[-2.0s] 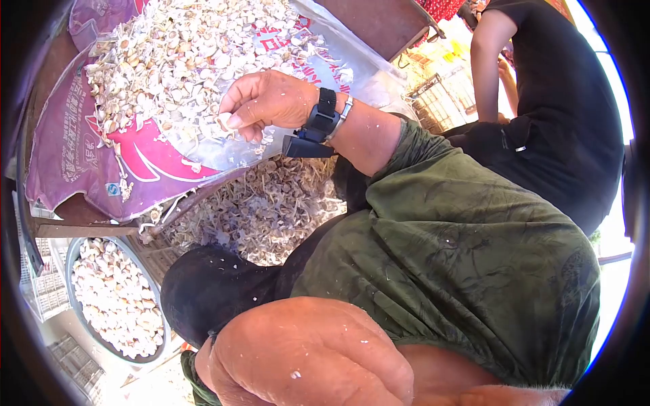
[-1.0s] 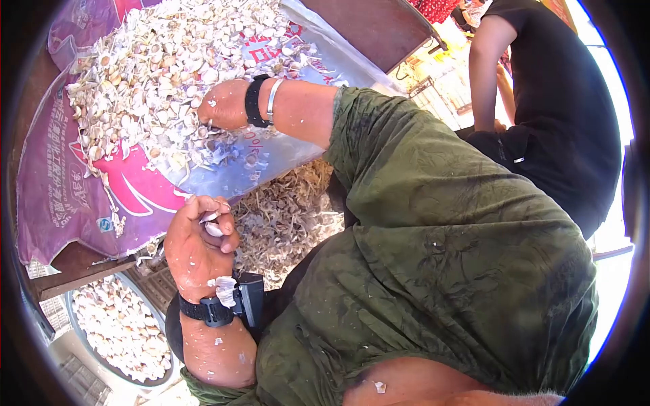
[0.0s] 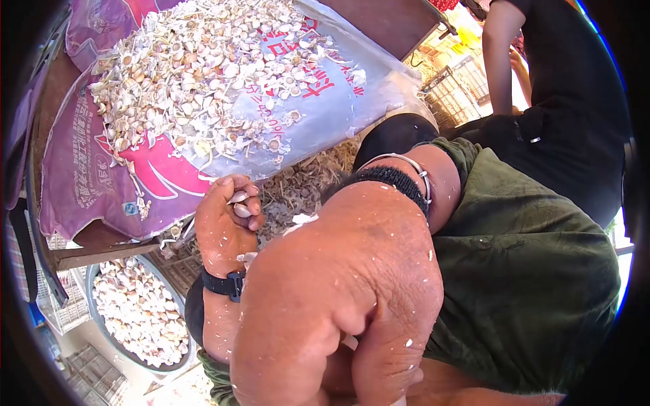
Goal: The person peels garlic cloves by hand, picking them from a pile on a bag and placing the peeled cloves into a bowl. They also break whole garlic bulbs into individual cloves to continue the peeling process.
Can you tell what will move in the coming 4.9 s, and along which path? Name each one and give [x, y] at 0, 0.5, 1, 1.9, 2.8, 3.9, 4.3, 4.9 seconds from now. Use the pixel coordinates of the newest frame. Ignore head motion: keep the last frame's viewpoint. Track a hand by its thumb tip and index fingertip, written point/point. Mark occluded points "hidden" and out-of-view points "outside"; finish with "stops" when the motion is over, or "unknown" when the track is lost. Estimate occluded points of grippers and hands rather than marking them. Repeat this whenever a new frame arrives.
garlic clove: [242, 210] [242, 209] [217, 211] [237, 204] [245, 228] [208, 249] hidden hidden
garlic clove: hidden [344, 342] [225, 207] hidden [254, 227] hidden hidden hidden
garlic clove: hidden hidden hidden [243, 157] [251, 209] [200, 228] hidden hidden
left hand: [227, 180]/[239, 181] [218, 182]/[241, 180] [213, 180]/[228, 174] [230, 169]/[238, 168] [226, 187]/[263, 192] [179, 217]/[198, 202] [122, 342]/[110, 335] [196, 185]/[210, 174]
right hand: outside [324, 314]/[289, 303] [219, 109]/[209, 112] [249, 155]/[241, 155] [232, 151]/[229, 150] [250, 115]/[242, 116] [238, 140]/[233, 140] [255, 139]/[242, 133]

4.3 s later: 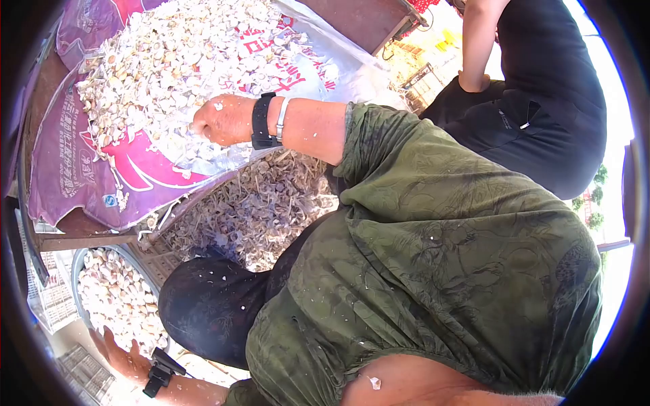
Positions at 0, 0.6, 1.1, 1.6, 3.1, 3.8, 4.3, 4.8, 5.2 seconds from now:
purplish garlic clove: hidden hidden [235, 169] [196, 186] [212, 178] [196, 178] [209, 173] [227, 166] [223, 173]
garlic clove: hidden hidden hidden hidden hidden hidden hidden [212, 95] [212, 149]
left hand: [102, 331]/[92, 325] [162, 172]/[177, 163] [206, 154]/[239, 156] [188, 162]/[197, 168] [213, 153]/[217, 147] [187, 156]/[197, 149] [162, 269]/[206, 259] [214, 170]/[235, 161] [200, 145]/[221, 148]
right hand: [209, 134]/[204, 134] [222, 131]/[211, 126] [243, 174]/[231, 173] [231, 115]/[226, 108] [224, 142]/[240, 160] [231, 160]/[225, 162] [225, 102]/[225, 100] [222, 104]/[216, 103] [215, 136]/[199, 138]

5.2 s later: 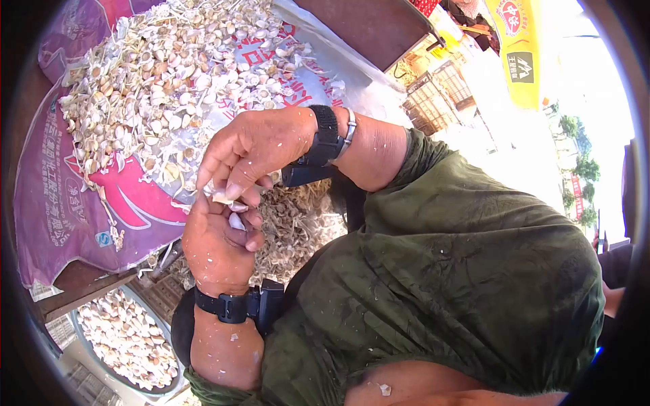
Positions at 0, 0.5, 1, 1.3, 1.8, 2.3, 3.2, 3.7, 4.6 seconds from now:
purplish garlic clove: [237, 221] [215, 219] [220, 221] hidden hidden hidden hidden hidden hidden
white garlic clove: hidden hidden [205, 146] [206, 224] [202, 237] [214, 238] [204, 244] [203, 236] [134, 375]
garlic clove: hidden hidden hidden hidden hidden [189, 166] [203, 222] [199, 216] [114, 362]
left hand: [207, 189]/[232, 193] [202, 191]/[217, 198] [210, 192]/[223, 196] [193, 199]/[207, 198] [195, 206]/[205, 198] [197, 196]/[215, 194] [194, 204]/[207, 209] [192, 196]/[205, 203] [101, 359]/[103, 349]
right hand: [226, 181]/[206, 183] [210, 100]/[203, 95] [215, 138]/[195, 137] [194, 129]/[187, 130] [193, 101]/[185, 100] [196, 165]/[180, 161] [203, 134]/[200, 127] [216, 125]/[210, 120] [209, 135]/[201, 134]

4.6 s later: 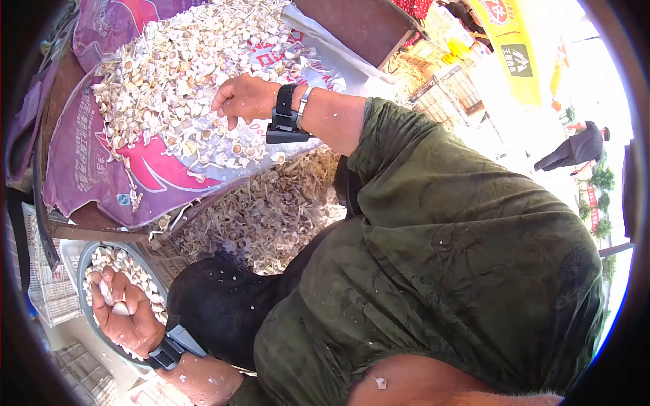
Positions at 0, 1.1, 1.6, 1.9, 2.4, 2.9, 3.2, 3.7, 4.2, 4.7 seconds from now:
garlic clove: hidden [213, 113] [209, 182] [202, 179] [207, 183] [205, 186] [207, 187] [207, 189] [193, 189] [202, 189]
garlic clove: hidden hidden hidden hidden [193, 150] [202, 180] [205, 178] [202, 179] [191, 179] [198, 182]
garlic clove: hidden hidden hidden hidden hidden hidden hidden [195, 161] [186, 172] [190, 178]
left hand: [94, 287]/[99, 277] [182, 161]/[201, 157] [190, 162]/[208, 165] [188, 159]/[202, 161] [184, 161]/[204, 158] [199, 167]/[204, 161] [199, 169]/[206, 161] [183, 160]/[200, 152] [177, 159]/[191, 161] [172, 167]/[193, 159]
right hand: [223, 113]/[216, 113] [217, 105]/[210, 108] [201, 105]/[195, 108] [201, 109]/[194, 106] [195, 145]/[190, 147] [198, 102]/[197, 100] [203, 106]/[199, 104] [195, 156]/[189, 152] [189, 109]/[189, 106] [188, 147]/[180, 148]

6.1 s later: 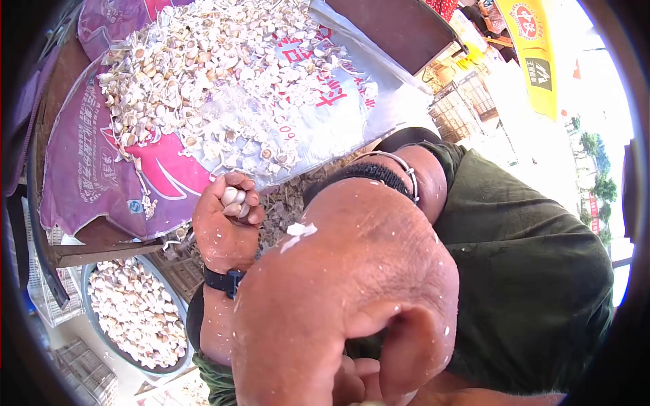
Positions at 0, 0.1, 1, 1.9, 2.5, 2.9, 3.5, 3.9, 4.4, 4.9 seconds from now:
garlic bulb piece: hidden hidden hidden hidden [245, 269] [242, 224] [241, 169] [243, 182] [232, 225] hidden
left hand: [221, 177]/[236, 178] [221, 177]/[236, 180] [239, 189]/[251, 181] [221, 184]/[237, 181] [252, 190]/[251, 178] [238, 184]/[255, 187] [228, 182]/[247, 171] [239, 196]/[246, 190] [213, 206]/[230, 196] [115, 334]/[107, 323]
right hand: [375, 370]/[334, 385] [368, 374]/[332, 384] [223, 129]/[217, 130] [217, 156]/[210, 148] [238, 246]/[218, 238] [403, 363]/[364, 375] [246, 151]/[238, 160] [239, 179]/[243, 183] [229, 215]/[228, 202] [267, 140]/[260, 105]

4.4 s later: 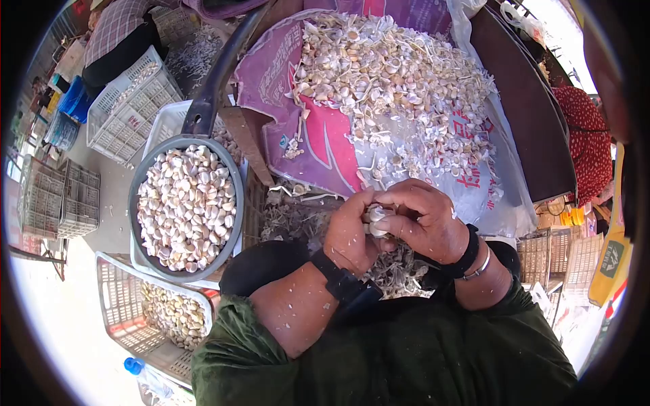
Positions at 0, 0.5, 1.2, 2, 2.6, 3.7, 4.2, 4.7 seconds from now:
garlic piece with loose skin: hidden hidden hidden hidden hidden [428, 139] [424, 207] hidden
left hand: [371, 193]/[386, 196] [171, 205]/[167, 191] [359, 156]/[373, 158] [396, 181]/[400, 185] [400, 178]/[400, 181] [408, 165]/[409, 169] [411, 209]/[412, 210] [402, 196]/[401, 200]
right hand: [391, 208]/[392, 199] [416, 179]/[427, 150] [380, 223]/[374, 191] [405, 141]/[409, 120] [448, 144]/[444, 130] [435, 133]/[426, 129] [428, 200]/[417, 192] [443, 182]/[436, 176]

